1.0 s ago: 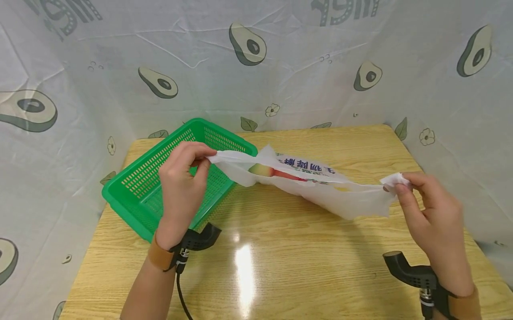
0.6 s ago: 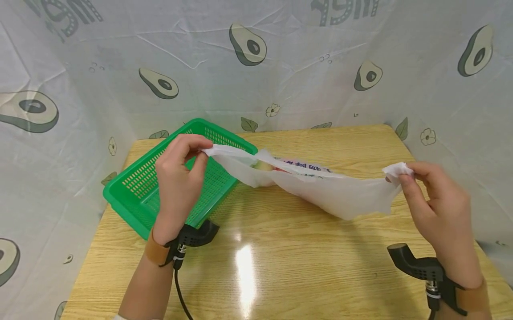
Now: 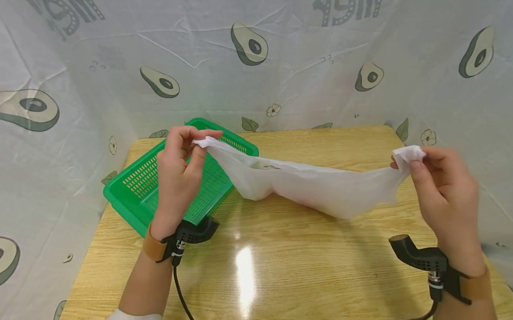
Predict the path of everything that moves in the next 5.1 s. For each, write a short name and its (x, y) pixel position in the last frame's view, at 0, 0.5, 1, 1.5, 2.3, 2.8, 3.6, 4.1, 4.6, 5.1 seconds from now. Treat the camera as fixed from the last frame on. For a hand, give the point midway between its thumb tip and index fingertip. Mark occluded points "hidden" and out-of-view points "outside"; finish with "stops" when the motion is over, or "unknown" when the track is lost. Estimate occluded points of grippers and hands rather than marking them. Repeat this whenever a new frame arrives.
left hand: (207, 140) (205, 131) (199, 122) (193, 121) (207, 128) (224, 155) (236, 169) (237, 169) (235, 168) (234, 167)
right hand: (415, 156) (421, 146) (422, 141) (412, 141) (409, 137) (411, 137) (414, 140) (418, 146) (398, 158) (370, 173)

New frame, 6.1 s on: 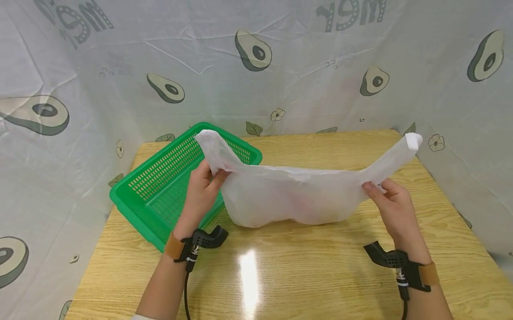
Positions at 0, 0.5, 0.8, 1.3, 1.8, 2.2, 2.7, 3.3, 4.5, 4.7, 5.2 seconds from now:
white plastic bag with fruit: (294, 196) (294, 199) (293, 200) (292, 202) (291, 201) (291, 200) (290, 202) (286, 206) (285, 212) stops
left hand: (233, 166) (232, 164) (237, 166) (244, 165) (249, 167) (243, 166) (243, 167) (246, 164) (282, 179) (288, 188) (285, 182)
right hand: (365, 182) (366, 177) (363, 178) (356, 175) (354, 173) (353, 173) (352, 173) (343, 175) (309, 190) stops

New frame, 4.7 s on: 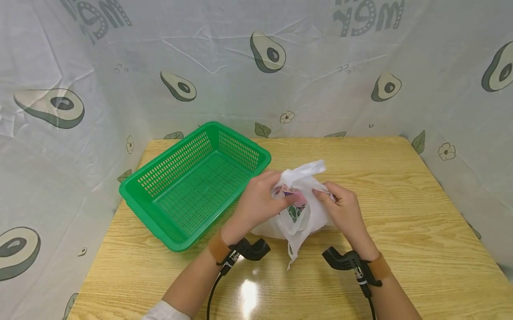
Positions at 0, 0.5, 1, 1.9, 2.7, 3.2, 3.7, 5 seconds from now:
white plastic bag with fruit: (295, 215) (296, 216) (296, 216) (298, 216) (293, 218) (290, 218) (289, 219) (293, 226)
left hand: (300, 190) (297, 185) (295, 187) (293, 186) (290, 186) (290, 188) (295, 191) (302, 214)
right hand: (320, 193) (318, 196) (319, 192) (329, 176) (311, 210) (304, 209) (300, 207) (303, 195)

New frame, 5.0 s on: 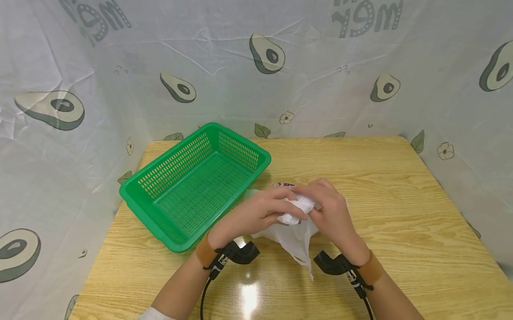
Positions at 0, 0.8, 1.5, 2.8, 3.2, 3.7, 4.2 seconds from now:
white plastic bag with fruit: (293, 227) (294, 224) (298, 220) (297, 214) stops
left hand: (301, 214) (296, 214) (292, 217) (269, 211) (267, 213) (260, 214) (258, 219)
right hand: (302, 196) (311, 191) (315, 190) (336, 183) (337, 182) (340, 182) (342, 182)

